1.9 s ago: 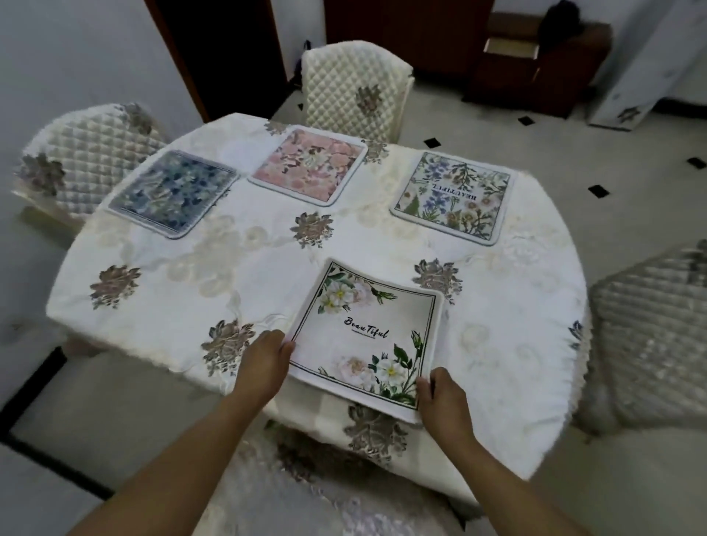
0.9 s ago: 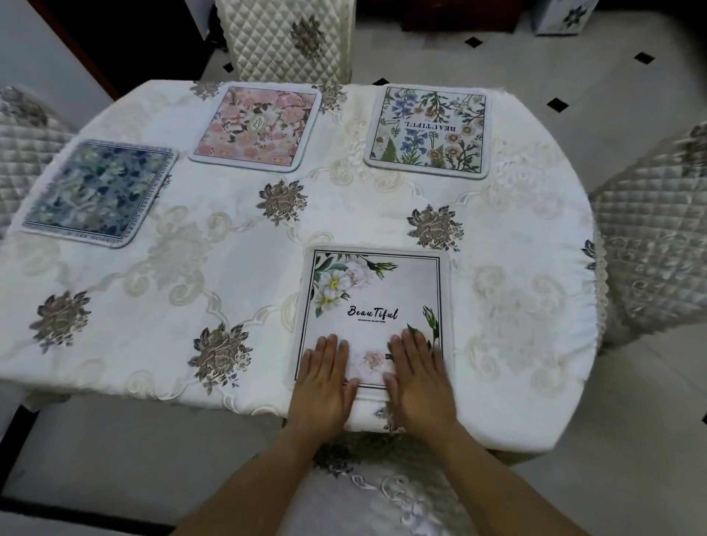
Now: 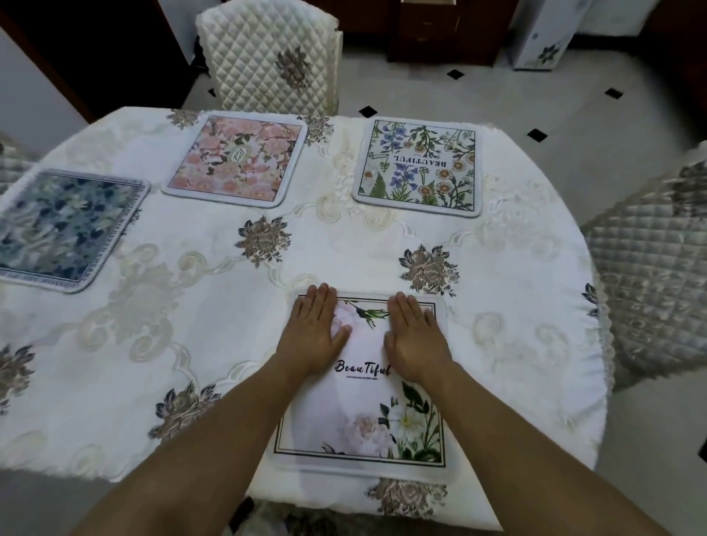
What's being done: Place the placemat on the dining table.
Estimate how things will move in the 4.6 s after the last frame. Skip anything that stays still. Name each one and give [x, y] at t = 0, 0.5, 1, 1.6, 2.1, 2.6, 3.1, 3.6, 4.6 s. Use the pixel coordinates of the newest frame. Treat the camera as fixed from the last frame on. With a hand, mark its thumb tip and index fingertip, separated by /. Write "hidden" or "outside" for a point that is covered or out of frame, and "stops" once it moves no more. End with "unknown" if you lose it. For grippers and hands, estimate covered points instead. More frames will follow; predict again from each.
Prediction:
left hand: [347, 324]/[330, 290] [321, 438]/[299, 402] [370, 443]/[345, 427] outside outside outside outside outside [617, 35]/[607, 51]
right hand: [389, 328]/[395, 295] [414, 468]/[426, 414] [517, 447]/[531, 450] outside outside outside outside outside outside

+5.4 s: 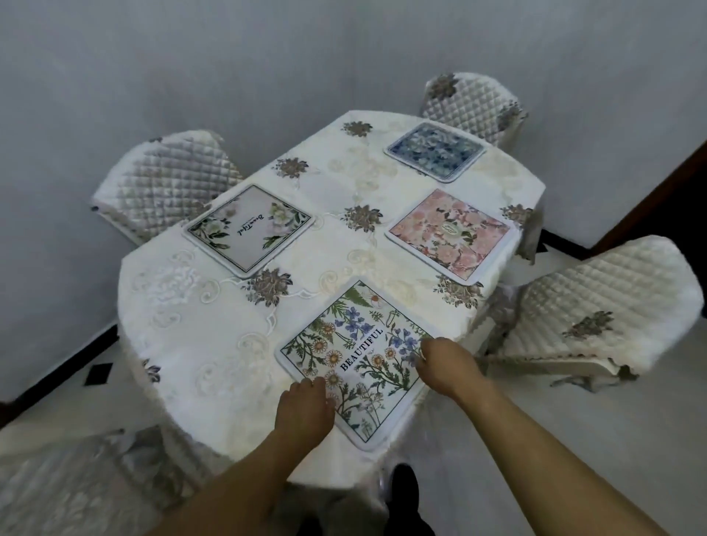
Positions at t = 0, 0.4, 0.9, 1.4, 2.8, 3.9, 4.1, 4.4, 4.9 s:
wildflower placemat with BEAUTIFUL in capitals: [360, 356] [363, 355] [358, 352] [293, 393] [210, 378] [252, 363] [249, 363] [264, 363] [262, 366]
left hand: [333, 395]/[321, 388] [343, 404]/[333, 420] [331, 399]/[330, 404] [210, 423]/[188, 442] [142, 348]/[138, 354] [209, 371]/[222, 346] [198, 362]/[210, 334] [272, 325]/[277, 298] [252, 308]/[260, 285]
right hand: [418, 356]/[426, 357] [424, 338]/[435, 325] [420, 338]/[430, 335] [365, 432]/[374, 443] [228, 446]/[225, 466] [218, 391]/[245, 372] [229, 407]/[264, 392] [275, 325]/[295, 311] [316, 342]/[338, 328]

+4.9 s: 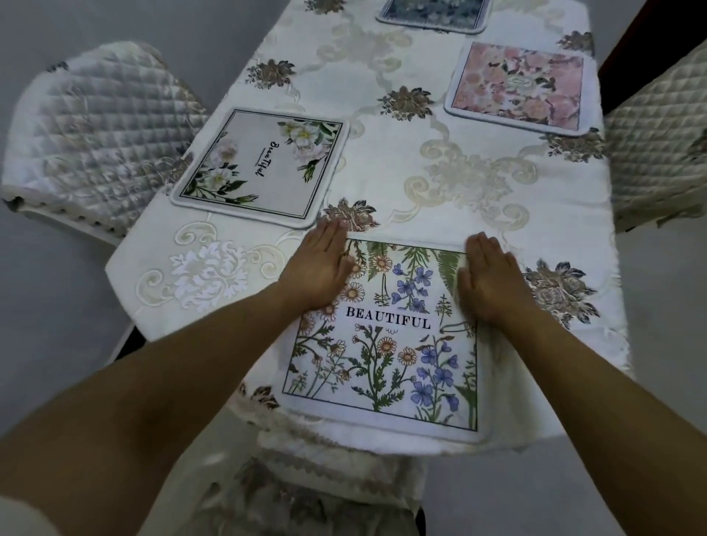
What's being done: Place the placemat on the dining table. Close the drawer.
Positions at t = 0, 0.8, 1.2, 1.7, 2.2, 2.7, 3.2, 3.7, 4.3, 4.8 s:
left hand: [350, 256]/[339, 225] [311, 380]/[305, 334] [343, 485]/[319, 423] unknown
right hand: [463, 265]/[474, 238] [464, 423]/[477, 411] outside unknown

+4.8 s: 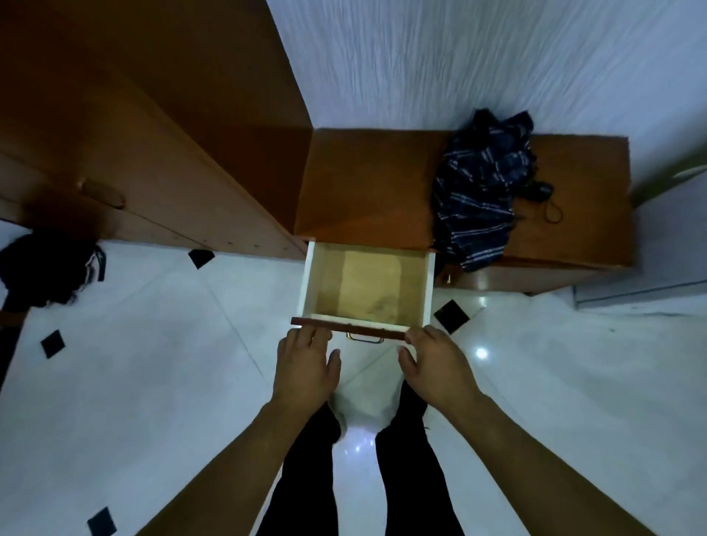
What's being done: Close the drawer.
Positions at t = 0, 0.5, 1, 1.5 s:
small wooden drawer with pale interior: [367, 290] [367, 290] [370, 276] [374, 252]
left hand: [334, 355]/[330, 341] [334, 338]/[327, 340] [337, 306]/[338, 315] [344, 245]/[344, 246]
right hand: [401, 347]/[408, 343] [389, 351]/[388, 348] [391, 316]/[391, 315] [393, 250]/[397, 250]

